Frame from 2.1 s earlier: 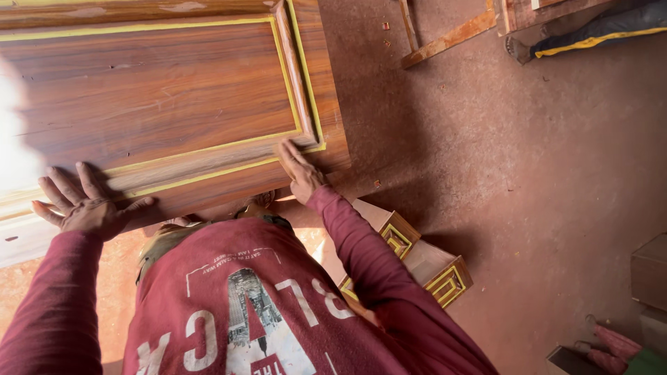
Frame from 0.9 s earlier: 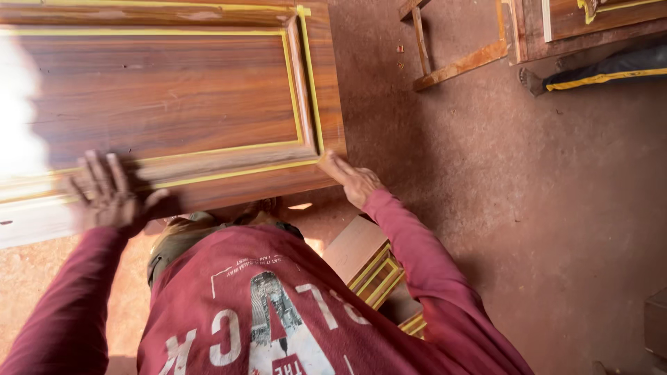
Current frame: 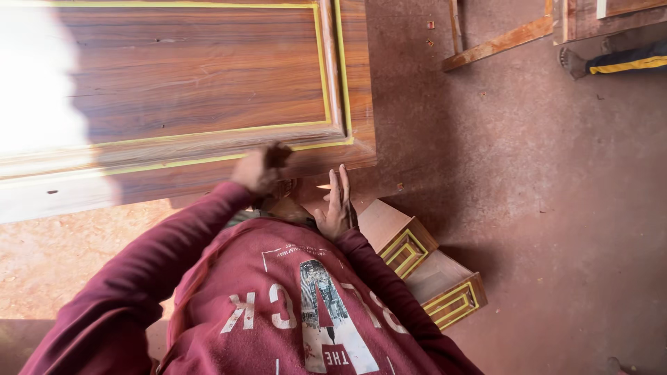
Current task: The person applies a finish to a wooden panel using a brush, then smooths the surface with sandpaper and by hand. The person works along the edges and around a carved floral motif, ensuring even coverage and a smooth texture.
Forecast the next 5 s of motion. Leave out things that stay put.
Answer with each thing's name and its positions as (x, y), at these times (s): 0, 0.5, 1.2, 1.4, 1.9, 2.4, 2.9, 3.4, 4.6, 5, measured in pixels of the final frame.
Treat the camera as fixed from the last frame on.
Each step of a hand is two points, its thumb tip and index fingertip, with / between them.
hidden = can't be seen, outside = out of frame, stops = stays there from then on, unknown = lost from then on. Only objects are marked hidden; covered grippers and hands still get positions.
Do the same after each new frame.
small folded piece of sandpaper: (340, 187) (370, 198) (33, 160) (145, 154) (305, 137) (299, 138) (307, 127) (315, 124) (337, 122) (327, 132)
left hand: (280, 168)/(283, 153) (303, 127)/(297, 128) (75, 157)/(72, 158) (164, 162)/(140, 149) (315, 145)/(292, 132) (305, 133)/(298, 135) (317, 122)/(314, 126) (322, 117)/(320, 122) (341, 115)/(336, 119) (334, 123)/(334, 126)
right hand: (328, 208)/(347, 170) (337, 194)/(356, 160) (284, 186)/(283, 141) (329, 169)/(327, 130) (399, 112)/(387, 94) (355, 48)/(335, 30) (325, 20)/(308, 9) (329, 23)/(312, 14) (329, 30)/(315, 23) (329, 31)/(317, 24)

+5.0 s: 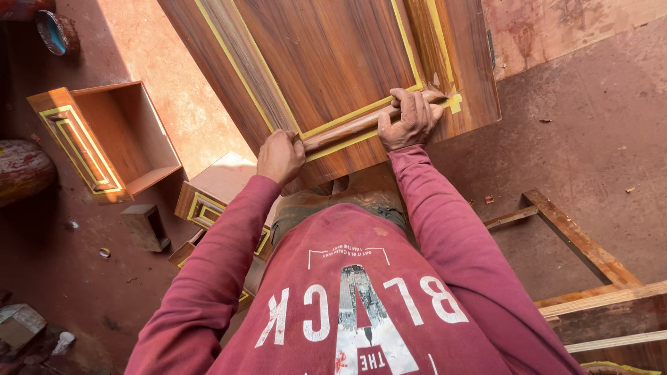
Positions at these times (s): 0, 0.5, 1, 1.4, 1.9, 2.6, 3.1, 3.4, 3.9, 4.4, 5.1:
small folded piece of sandpaper: (293, 136) (298, 137) (302, 143) (297, 163) (296, 146) (284, 141) (291, 141) (289, 133) (293, 135) (289, 152) (284, 177)
left hand: (304, 142)/(303, 142) (299, 145)/(295, 150) (302, 155)/(302, 140) (304, 161)/(305, 152) (303, 146)/(295, 149) (296, 143)/(280, 149) (298, 148)/(285, 143) (294, 148)/(284, 147) (298, 140)/(286, 140) (281, 163)/(270, 162) (276, 171)/(289, 169)
right hand: (392, 110)/(394, 93) (393, 107)/(393, 94) (391, 109)/(393, 95) (392, 110)/(390, 98) (392, 113)/(393, 100) (391, 112)/(392, 98) (390, 116)/(394, 100) (389, 115)/(392, 100) (389, 117)/(392, 100) (386, 116)/(390, 99) (304, 187)/(298, 151)

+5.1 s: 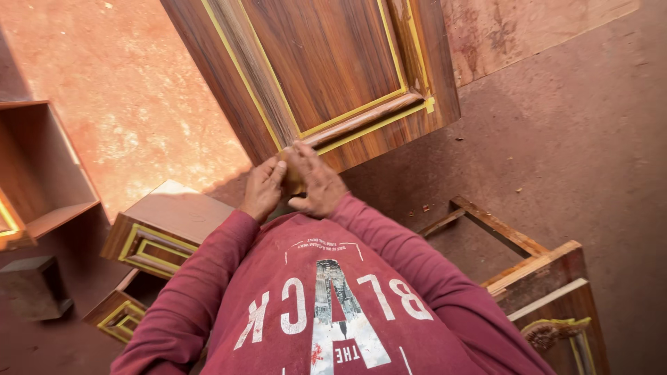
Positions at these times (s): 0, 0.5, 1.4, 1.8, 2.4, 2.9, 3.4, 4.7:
small folded piece of sandpaper: (291, 169) (367, 117) (380, 115) (391, 108) (377, 113) (397, 105) (380, 110) (298, 135)
left hand: (282, 163)/(292, 163) (240, 187)/(241, 179) (189, 224)/(185, 225) (187, 210)/(181, 211) (197, 209)/(191, 211) (193, 207)/(187, 210) (195, 200)/(188, 202) (266, 165)/(273, 157)
right hand: (313, 177)/(311, 139) (361, 140)/(350, 115) (378, 133)/(362, 108) (392, 138)/(374, 107) (394, 132)/(374, 105) (395, 129)/(378, 105) (396, 133)/(379, 100) (326, 153)/(311, 132)

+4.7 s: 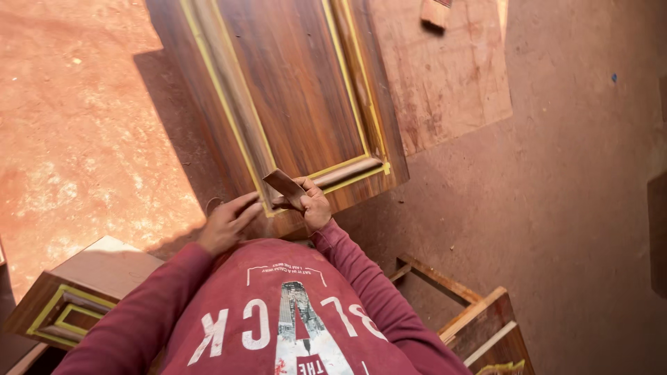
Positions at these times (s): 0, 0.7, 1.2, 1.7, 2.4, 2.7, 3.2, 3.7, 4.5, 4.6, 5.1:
small folded piece of sandpaper: (285, 186) (330, 179) (366, 162) (347, 177) (349, 172) (288, 207) (319, 189) (360, 170) (380, 152) (370, 161) (377, 155)
left hand: (257, 211)/(261, 205) (321, 189)/(329, 176) (348, 180)/(354, 161) (338, 189)/(346, 170) (338, 182)/(341, 171) (282, 218)/(283, 212) (319, 187)/(316, 188) (360, 170)/(354, 175) (379, 162)/(362, 163) stops
right hand: (308, 202)/(296, 184) (394, 144)/(399, 127) (380, 129)/(398, 110) (378, 134)/(395, 112) (380, 130)/(397, 108) (379, 135)/(396, 113) (400, 138)/(408, 127) (400, 138)/(417, 134) (390, 138)/(413, 129) (391, 138)/(410, 129) (395, 138)/(416, 130)

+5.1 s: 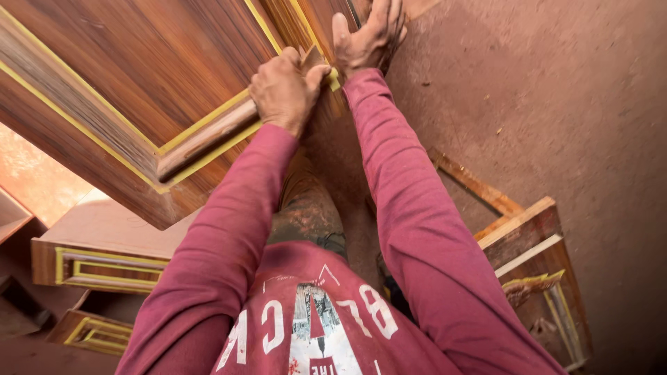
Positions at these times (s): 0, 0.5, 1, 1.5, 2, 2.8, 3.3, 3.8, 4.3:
small folded piece of sandpaper: (312, 60) (311, 65) (214, 146) (203, 147) (201, 208) (155, 189) (171, 178) (166, 155) (166, 159)
left hand: (315, 80)/(284, 85) (315, 79)/(289, 78) (235, 134)/(219, 133) (205, 147)/(205, 148) (219, 217)/(181, 212) (189, 161)/(167, 188) (198, 154)/(160, 181) (201, 134)/(170, 158) (211, 122)/(190, 155)
right hand: (344, 19)/outside (348, 19)/outside (344, 23)/(357, 4) (354, 30)/(363, 19) outside outside outside outside outside

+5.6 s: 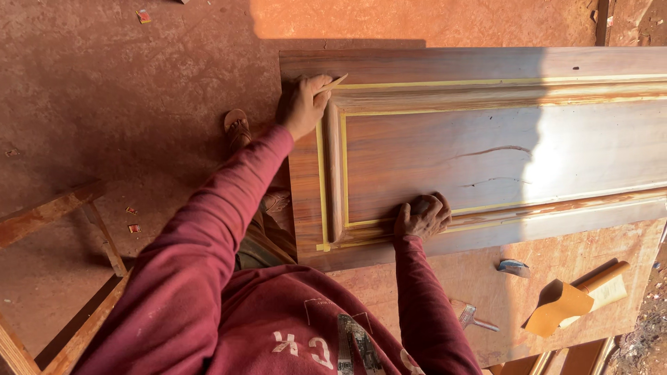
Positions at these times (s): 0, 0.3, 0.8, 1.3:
small folded piece of sandpaper: (332, 83) (326, 105) (317, 105) (319, 103)
left hand: (330, 98)/(331, 86) (316, 113)/(319, 114) (327, 112)/(309, 116) (325, 116)/(321, 118)

